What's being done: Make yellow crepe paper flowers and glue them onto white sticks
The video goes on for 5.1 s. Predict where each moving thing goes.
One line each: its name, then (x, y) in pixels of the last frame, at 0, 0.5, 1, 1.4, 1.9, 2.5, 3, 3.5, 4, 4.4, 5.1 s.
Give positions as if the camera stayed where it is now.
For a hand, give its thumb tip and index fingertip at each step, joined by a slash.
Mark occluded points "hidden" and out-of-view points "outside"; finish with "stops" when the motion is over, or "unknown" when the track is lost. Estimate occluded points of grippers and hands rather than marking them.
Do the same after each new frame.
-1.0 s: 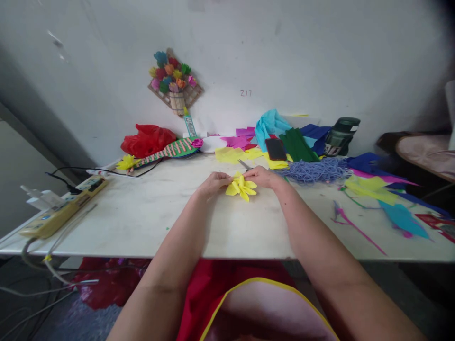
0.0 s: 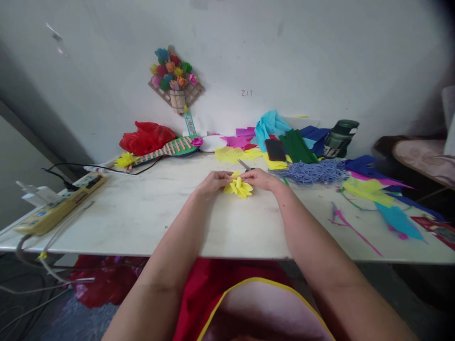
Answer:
yellow crepe paper flower: (238, 186) (238, 185) (239, 187) (237, 186) (230, 178) (230, 170) (237, 172) (237, 191) (234, 191) (232, 184) (232, 183)
thin white stick: (237, 175) (236, 175) (234, 177) (234, 176) (243, 172) (242, 164) (246, 159) (237, 170) (235, 170) (235, 167) (241, 160)
left hand: (233, 183)/(233, 183) (230, 182)/(233, 174) (232, 186)/(234, 177) (231, 186)/(233, 175) (225, 177)/(225, 166) (225, 174)/(221, 162) (227, 170)/(225, 163) (231, 173)/(232, 172) (236, 182)/(232, 179) (232, 176)/(227, 175) (231, 175)/(225, 173)
right hand: (243, 182)/(235, 178) (244, 181)/(236, 177) (243, 181)/(237, 178) (245, 180)/(237, 173) (252, 177)/(246, 170) (243, 171)/(245, 178) (248, 169)/(253, 173) (244, 180)/(250, 182) (239, 178)/(248, 180) (239, 174)/(238, 176) (242, 173)/(243, 171)

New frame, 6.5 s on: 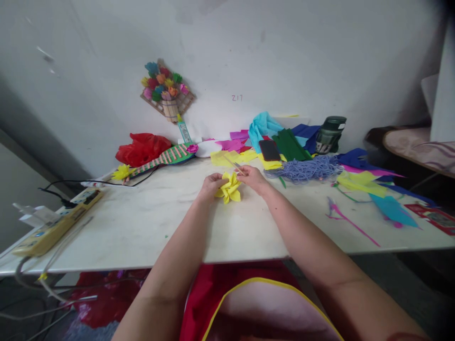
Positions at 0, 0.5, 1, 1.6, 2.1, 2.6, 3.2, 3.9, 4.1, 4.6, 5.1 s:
thin white stick: (235, 165) (233, 169) (234, 170) (232, 167) (232, 167) (232, 170) (233, 174) (228, 176) stops
right hand: (237, 178)/(235, 172) (236, 178)/(238, 180) (236, 178)/(240, 180) (235, 177)/(237, 177) (234, 177)/(237, 177) (237, 171)/(234, 176) (239, 176)/(234, 176) (238, 177)/(232, 176) stops

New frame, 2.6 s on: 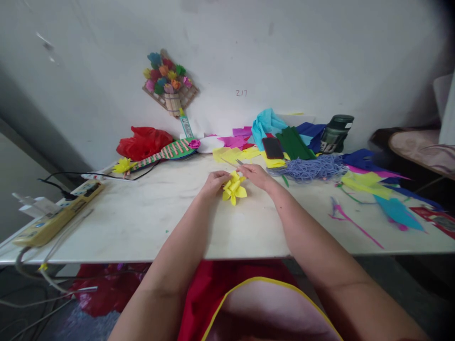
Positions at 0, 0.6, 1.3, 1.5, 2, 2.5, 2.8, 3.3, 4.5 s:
thin white stick: (235, 167) (235, 171) (231, 172) (230, 173) (231, 174) stops

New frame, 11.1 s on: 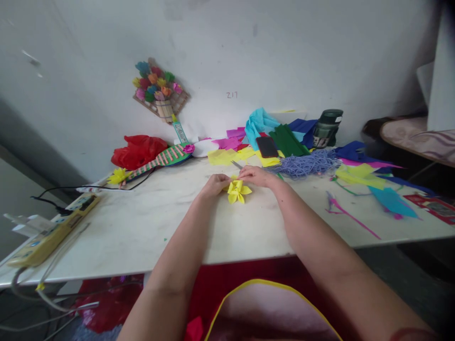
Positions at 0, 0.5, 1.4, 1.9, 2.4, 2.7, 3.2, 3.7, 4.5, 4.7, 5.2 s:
left hand: (234, 182)/(233, 184) (234, 182)/(232, 184) (230, 181)/(230, 185) (232, 183)/(231, 184) (231, 183)/(230, 183) (232, 183)/(230, 184) (230, 184)/(230, 185) (229, 183)/(227, 187) (228, 185)/(228, 185) (228, 185)/(227, 185) (225, 180)/(229, 177)

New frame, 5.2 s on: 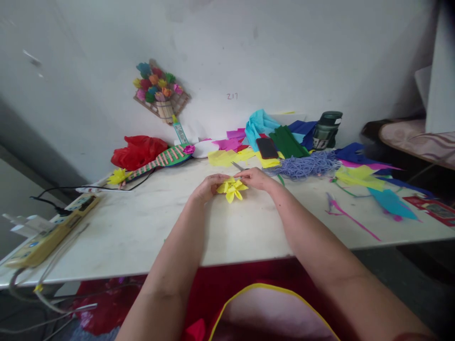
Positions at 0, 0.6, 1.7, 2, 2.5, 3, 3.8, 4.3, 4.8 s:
yellow crepe paper flower: (232, 189) (234, 186) (221, 181) (219, 177) (225, 176) (225, 172) (228, 179) (230, 179) (229, 186)
thin white stick: (232, 177) (228, 179) (243, 173) (240, 174) (238, 167) (238, 167) (236, 167) stops
left hand: (225, 181)/(229, 178) (225, 189)/(228, 177) (214, 181)/(214, 172) (211, 178)/(211, 169) (217, 178)/(216, 170) (220, 177)/(217, 168) (221, 169)/(225, 169) (223, 170)/(227, 172) (223, 175)/(225, 174)
right hand: (242, 180)/(235, 177) (242, 180)/(237, 176) (252, 176)/(252, 178) (248, 178)/(249, 181) (243, 171)/(244, 175) (235, 174)/(238, 171) (237, 179)/(235, 171) (239, 178)/(236, 168) (239, 182)/(230, 170)

